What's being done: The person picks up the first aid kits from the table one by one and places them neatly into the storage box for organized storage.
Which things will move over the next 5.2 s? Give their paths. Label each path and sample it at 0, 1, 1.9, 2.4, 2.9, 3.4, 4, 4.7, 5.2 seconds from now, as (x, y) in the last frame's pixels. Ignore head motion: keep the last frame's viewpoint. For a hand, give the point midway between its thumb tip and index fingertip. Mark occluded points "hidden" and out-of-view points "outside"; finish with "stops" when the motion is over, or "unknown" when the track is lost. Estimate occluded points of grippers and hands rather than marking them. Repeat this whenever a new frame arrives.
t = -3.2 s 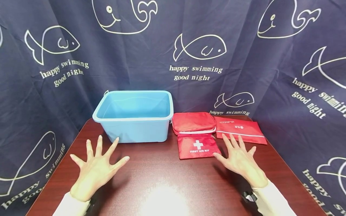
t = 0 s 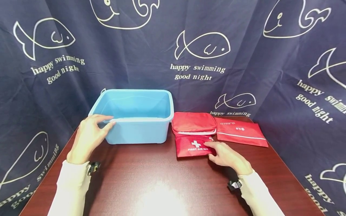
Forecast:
small red first aid pouch with white cross: (196, 146) (195, 139) (206, 116) (202, 105) (184, 100) (165, 97) (147, 97) (137, 99) (136, 99)
right hand: (209, 150) (213, 139) (233, 122) (228, 112) (209, 104) (187, 100) (170, 97) (159, 98) (157, 98)

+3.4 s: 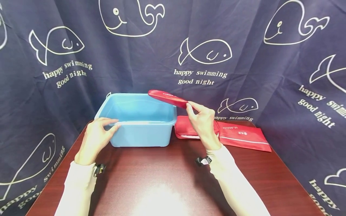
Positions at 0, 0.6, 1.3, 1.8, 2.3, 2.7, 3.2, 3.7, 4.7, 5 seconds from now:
small red first aid pouch with white cross: (169, 99) (153, 99) (143, 101) (142, 101) (138, 120) stops
right hand: (190, 103) (174, 100) (163, 101) (161, 101) (160, 103) (167, 103) (181, 107) (192, 114) (206, 120) (208, 122)

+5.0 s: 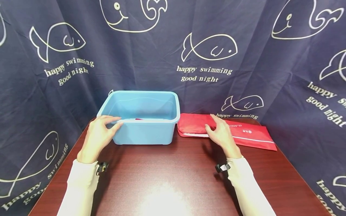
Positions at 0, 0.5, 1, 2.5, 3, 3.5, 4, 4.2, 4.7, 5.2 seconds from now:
thick red first aid case with white zipper: (200, 125) (200, 125) (199, 123) (199, 121) (199, 121) (200, 120) (201, 117) (202, 114) (201, 103) (193, 100)
right hand: (212, 120) (210, 125) (208, 129) (209, 129) (210, 128) (212, 126) (215, 122) (218, 119) (225, 112) (222, 108)

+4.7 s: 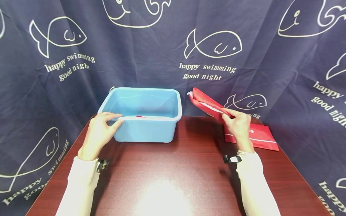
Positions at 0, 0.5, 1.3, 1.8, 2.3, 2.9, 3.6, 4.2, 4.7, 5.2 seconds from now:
thick red first aid case with white zipper: (210, 105) (205, 100) (182, 94) (171, 94) (162, 93) (151, 93) (145, 94) (143, 96) (144, 98) (148, 115)
right hand: (228, 111) (225, 107) (200, 99) (189, 98) (179, 96) (168, 95) (161, 96) (158, 96) (158, 98) (155, 98)

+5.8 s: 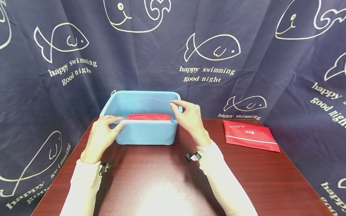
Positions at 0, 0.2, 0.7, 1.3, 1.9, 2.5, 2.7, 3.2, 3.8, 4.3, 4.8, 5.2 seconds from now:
right hand: (174, 103) (179, 105) (186, 111) (199, 115) (214, 118) (233, 119) (238, 119) (254, 124) (257, 135) (259, 140) (259, 141) (260, 143)

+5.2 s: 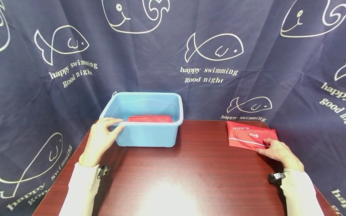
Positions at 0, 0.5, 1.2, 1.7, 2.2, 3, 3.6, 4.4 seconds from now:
flat red first aid pouch with white stripe: (253, 137) (250, 134) (245, 131) (244, 130) (240, 130) (230, 126) (229, 124) (226, 117)
right hand: (265, 146) (264, 146) (266, 145) (267, 141) (267, 135) (261, 129) (258, 125) (257, 115)

